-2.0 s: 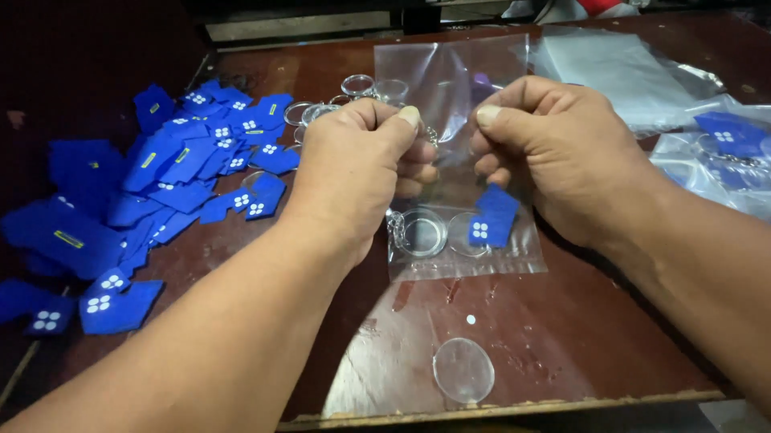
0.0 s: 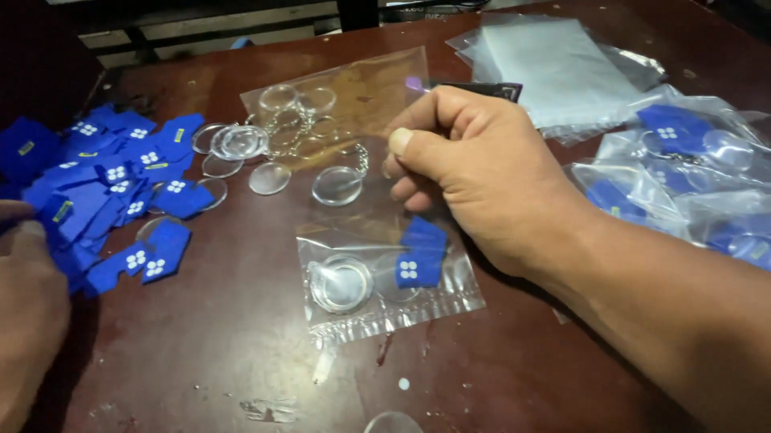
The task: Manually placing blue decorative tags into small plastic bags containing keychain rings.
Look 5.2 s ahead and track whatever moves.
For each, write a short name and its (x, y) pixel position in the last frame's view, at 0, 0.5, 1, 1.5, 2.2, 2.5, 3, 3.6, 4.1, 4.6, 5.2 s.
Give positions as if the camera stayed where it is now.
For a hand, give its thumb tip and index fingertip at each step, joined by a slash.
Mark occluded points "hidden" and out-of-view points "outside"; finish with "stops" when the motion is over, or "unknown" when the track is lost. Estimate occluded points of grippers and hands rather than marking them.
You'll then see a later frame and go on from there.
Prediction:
clear plastic bag with keyring and blue tag inside: (365, 198) (364, 224) (361, 214) (360, 216) (366, 211) (371, 212) (363, 223) (362, 235) (362, 224) (362, 237) (362, 245)
blue shirt-shaped tag with yellow label: hidden hidden hidden hidden (258, 152) (273, 151) (325, 158) (347, 168) (378, 178) (397, 172) (407, 146)
right hand: (392, 141)/(399, 151) (372, 162)/(377, 163) (375, 161)/(376, 164) (380, 156)/(383, 157) (391, 155)/(390, 139) (390, 151)/(386, 142) (379, 143)/(381, 145) (368, 181)/(346, 154) (376, 156)/(381, 163) (385, 132)/(395, 151) (413, 94)/(411, 130)

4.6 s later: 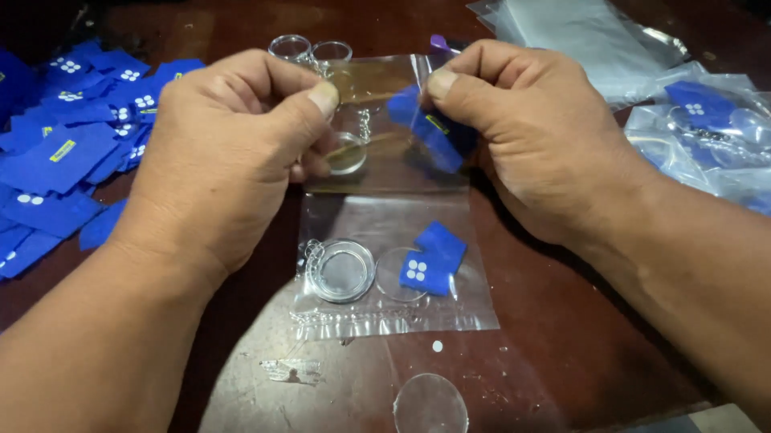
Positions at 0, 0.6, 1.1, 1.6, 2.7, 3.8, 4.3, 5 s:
blue shirt-shaped tag with yellow label: (434, 125) (447, 97) (439, 104) (450, 106) (454, 105) (434, 128) (451, 124) (470, 67)
left hand: (332, 95)/(324, 112) (335, 96)/(330, 107) (333, 91)/(327, 103) (335, 101)/(325, 105) (337, 92)/(325, 115) (324, 113)/(322, 95) (328, 96)/(318, 101) (320, 91)/(320, 97)
right hand: (424, 80)/(435, 101) (460, 37)/(453, 78) (427, 93)/(444, 88) (444, 85)/(449, 55) (447, 66)/(455, 71) (445, 38)/(412, 100) (441, 69)/(444, 81) (468, 62)/(474, 50)

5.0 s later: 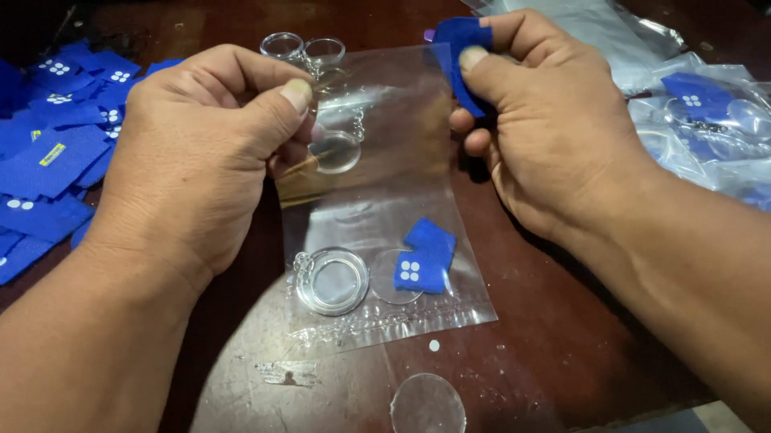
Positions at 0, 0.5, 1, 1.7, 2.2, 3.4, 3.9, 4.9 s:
clear plastic bag with keyring and blue tag inside: (376, 196) (372, 200) (376, 202) (374, 208) (372, 212) (370, 210) (377, 205) (378, 203)
blue shirt-shaped tag with yellow label: (461, 63) (448, 53) (460, 10) (372, 58) (381, 79) (407, 21) (407, 27) (394, 39)
left hand: (310, 90)/(309, 96) (313, 90)/(308, 97) (325, 96)/(314, 110) (325, 99)/(320, 99) (324, 99)/(313, 105) (315, 103)/(312, 110) (321, 104)/(313, 109) (322, 91)/(321, 103)
right hand: (460, 58)/(466, 45) (445, 69)/(443, 35) (475, 4)/(487, 5) (382, 43)/(385, 46) (387, 71)/(382, 74) (414, 51)/(425, 58) (423, 45)/(436, 57) (413, 53)/(421, 56)

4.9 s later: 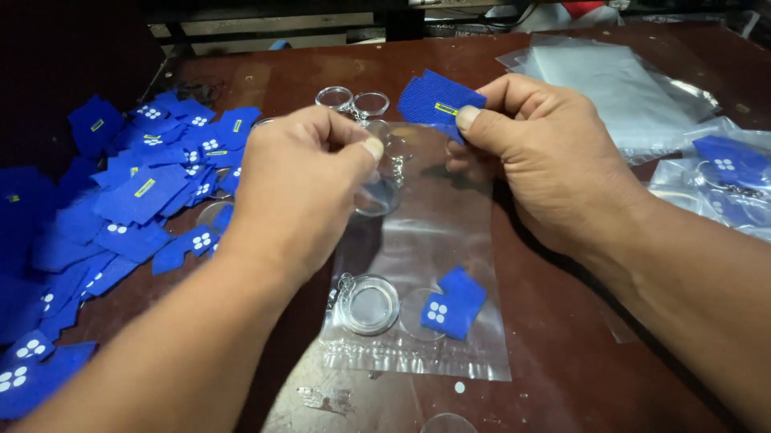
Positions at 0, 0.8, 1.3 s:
right hand: (455, 117)/(463, 120) (469, 104)/(467, 119) (475, 102)/(477, 119)

